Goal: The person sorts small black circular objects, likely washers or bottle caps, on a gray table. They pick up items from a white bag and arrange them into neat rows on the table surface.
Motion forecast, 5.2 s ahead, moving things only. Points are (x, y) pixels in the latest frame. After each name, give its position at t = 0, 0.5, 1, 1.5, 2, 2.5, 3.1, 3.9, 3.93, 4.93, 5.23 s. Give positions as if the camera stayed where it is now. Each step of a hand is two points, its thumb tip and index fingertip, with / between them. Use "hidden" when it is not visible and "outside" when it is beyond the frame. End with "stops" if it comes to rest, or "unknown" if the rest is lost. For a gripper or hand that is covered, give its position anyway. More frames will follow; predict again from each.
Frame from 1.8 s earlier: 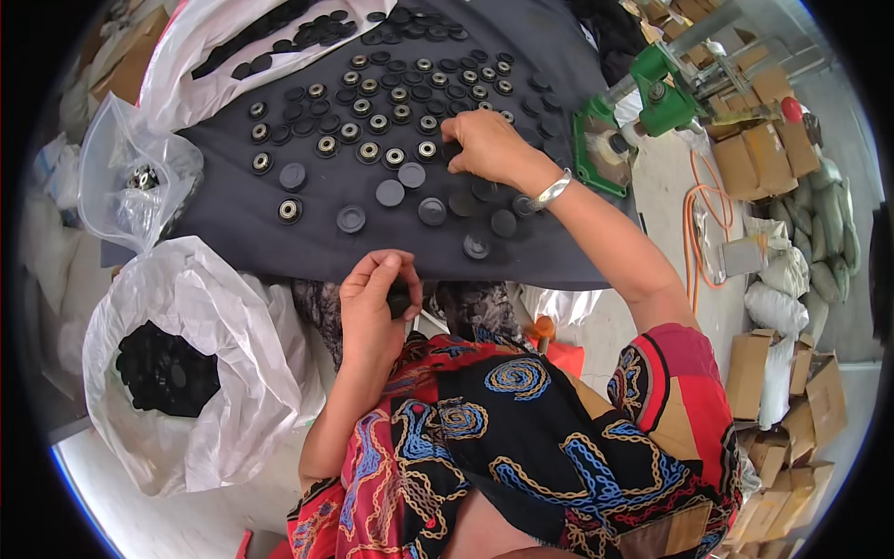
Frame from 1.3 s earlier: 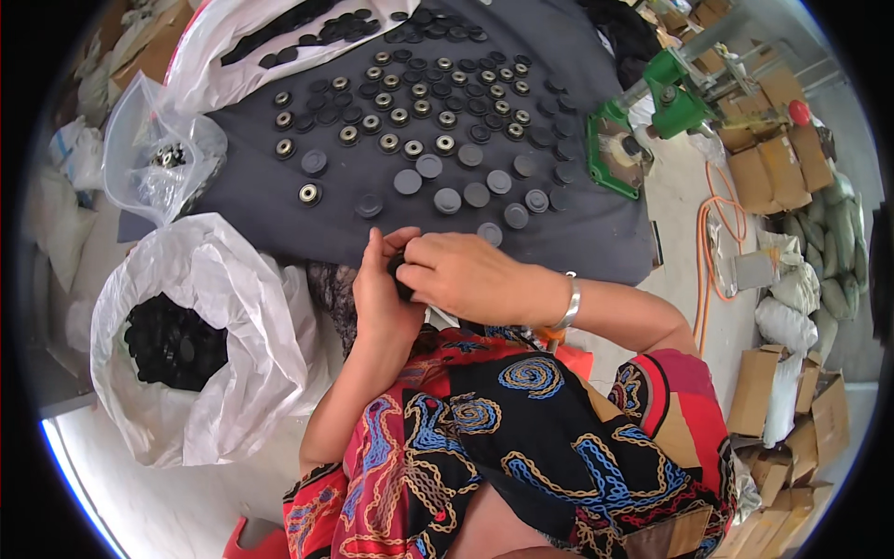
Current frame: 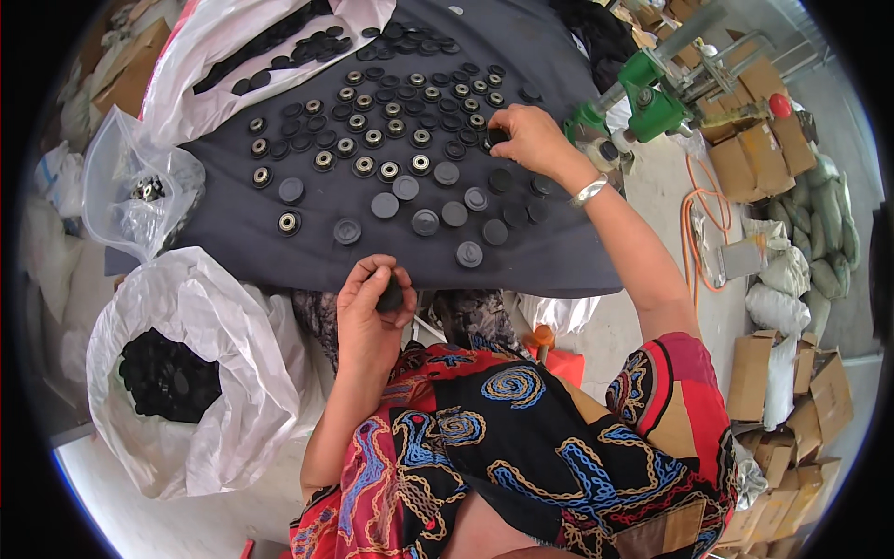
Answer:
black round plastic cap: (390, 296) (389, 296) (404, 297) (395, 293) (399, 309) (397, 309) (372, 302) (374, 271) (373, 273) hidden hidden
black round plastic cap: hidden hidden (407, 276) (443, 198) (399, 279) (455, 182) (498, 122) stops
left hand: (382, 269)/(387, 260) (379, 265)/(390, 257) (386, 259)/(399, 239) (386, 257)/(405, 244) (392, 277)/(397, 275) (400, 272)/(399, 278) (370, 269)/(373, 271) (332, 249)/(374, 232) (331, 250)/(373, 233) (239, 243)/(244, 226) (252, 224)/(249, 217)
right hand: (496, 152)/(493, 128) (490, 153)/(488, 132) (408, 297)/(400, 267) (444, 224)/(428, 189) (411, 301)/(386, 267) (458, 205)/(446, 176) (506, 134)/(493, 113) (506, 120)/(501, 102) (499, 124)/(494, 106) (497, 98)/(491, 76) (507, 99)/(499, 81)

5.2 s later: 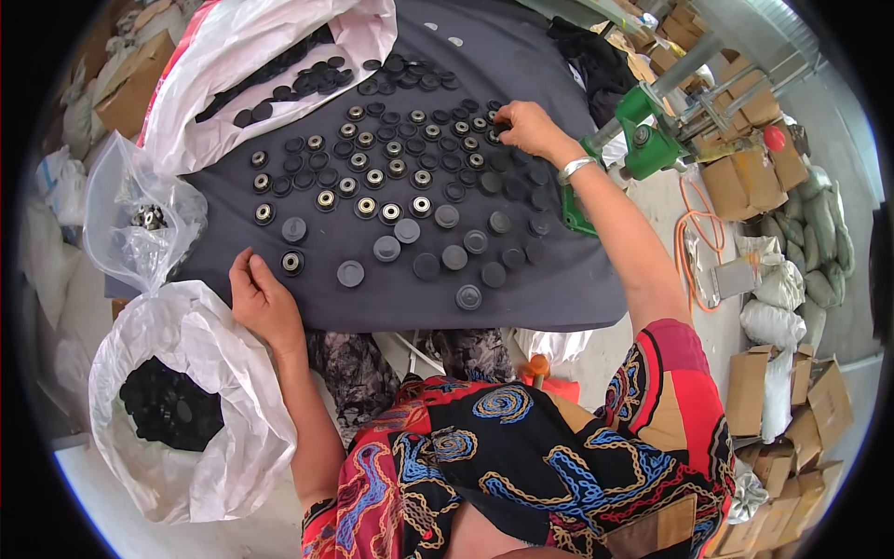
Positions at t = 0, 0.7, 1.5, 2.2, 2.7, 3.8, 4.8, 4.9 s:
left hand: (252, 258)/(250, 250) (266, 258)/(257, 252) (269, 266)/(261, 256) stops
right hand: (504, 137)/(496, 119) (506, 109)/(509, 101) (500, 104)/(499, 89) (499, 120)/(495, 104) (483, 111)/(468, 91) (486, 122)/(480, 105) (463, 113)/(456, 100) (461, 106)/(455, 92)

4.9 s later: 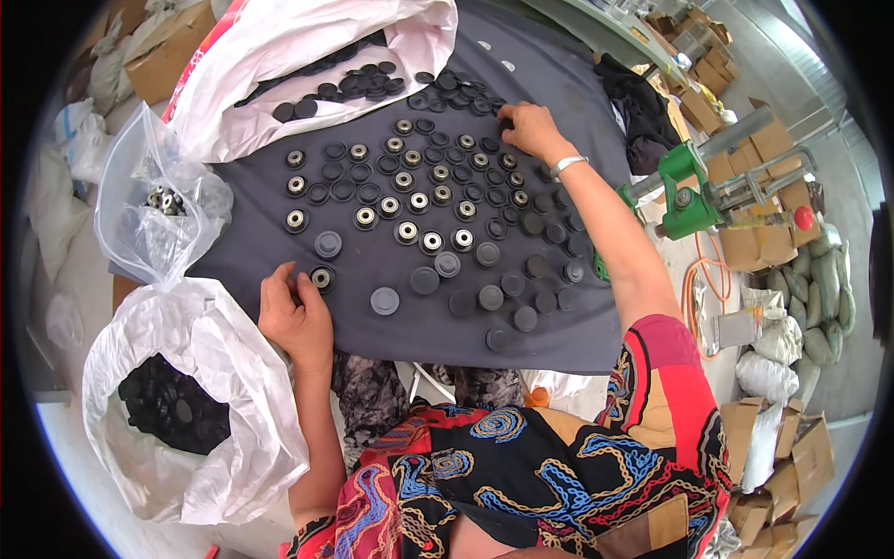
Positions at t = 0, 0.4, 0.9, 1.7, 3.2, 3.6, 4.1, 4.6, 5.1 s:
black round plastic cap: (506, 124) (509, 136) (508, 158) hidden (519, 168) (519, 168) hidden hidden hidden
black round plastic cap: hidden hidden hidden (486, 128) (511, 149) stops
black round plastic cap: hidden hidden hidden hidden hidden hidden hidden (494, 223) (509, 239)
right hand: (506, 135)/(501, 120) (518, 142)/(506, 126) (512, 173)/(505, 147) (488, 143)/(480, 122) (532, 167)/(531, 155) (523, 200)/(519, 184) (515, 198)/(512, 186) (502, 236)/(491, 214) (505, 249)/(502, 228)

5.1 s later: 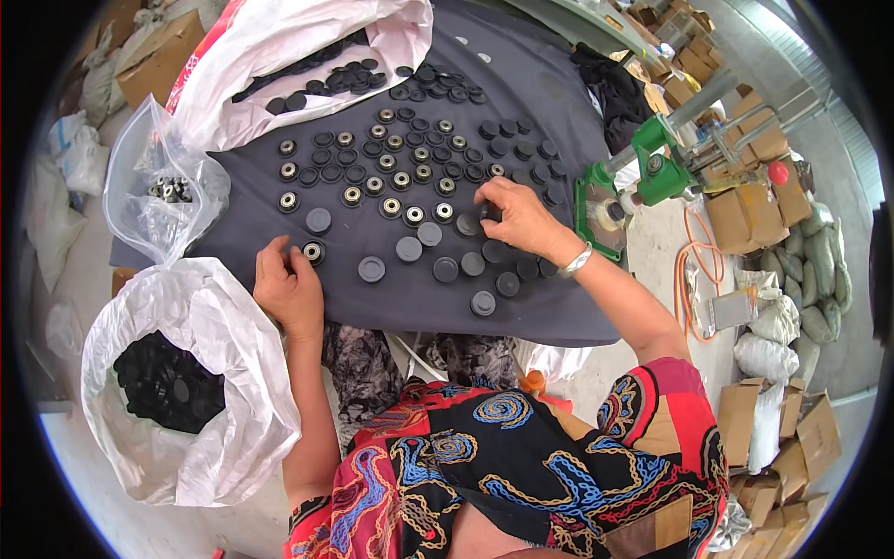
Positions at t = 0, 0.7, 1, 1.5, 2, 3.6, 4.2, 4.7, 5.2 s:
black round plastic cap: (490, 212) (501, 164) (500, 164) (503, 166) hidden hidden hidden hidden hidden
black round plastic cap: hidden hidden hidden hidden (486, 196) (449, 208) (483, 169) (477, 180) (484, 191)
right hand: (487, 222)/(484, 202) (500, 176)/(500, 157) (501, 176)/(499, 159) (503, 174)/(503, 159) (492, 205)/(490, 192) (453, 227)/(451, 201) (486, 180)/(483, 168) (481, 193)/(478, 173) (488, 199)/(487, 183)

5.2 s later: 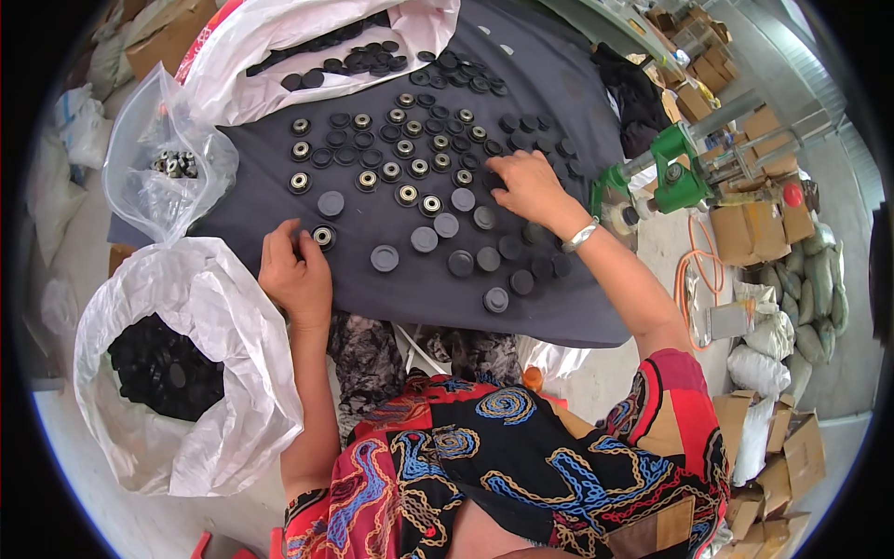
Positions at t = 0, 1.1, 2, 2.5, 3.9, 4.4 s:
right hand: (499, 191)/(499, 174) (492, 118)/(492, 105) (502, 168)/(497, 152) (478, 127)/(467, 108) (483, 177)/(469, 160) (493, 173)/(483, 151)

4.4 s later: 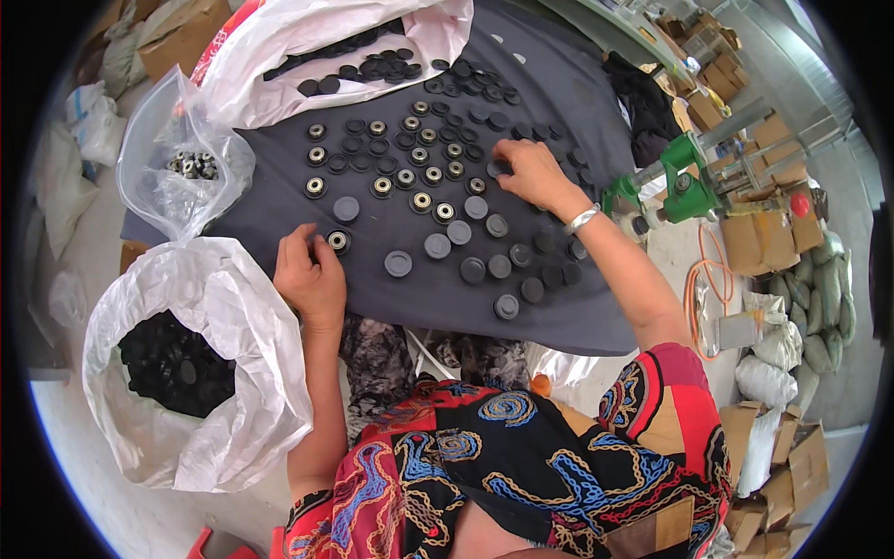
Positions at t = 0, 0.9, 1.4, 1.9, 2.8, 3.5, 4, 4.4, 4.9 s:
black round plastic cap: hidden hidden (475, 148) (492, 150) (459, 162) (480, 172) stops
black round plastic cap: hidden hidden hidden hidden hidden hidden (475, 123) (482, 139) (459, 144)
right hand: (503, 177)/(494, 156) (506, 188)/(495, 170) (475, 157)/(478, 137) (489, 158)/(489, 145) (464, 172)/(454, 152) (482, 151)/(479, 132) (472, 138)/(472, 120) (480, 151)/(479, 132) (459, 155)/(455, 137)

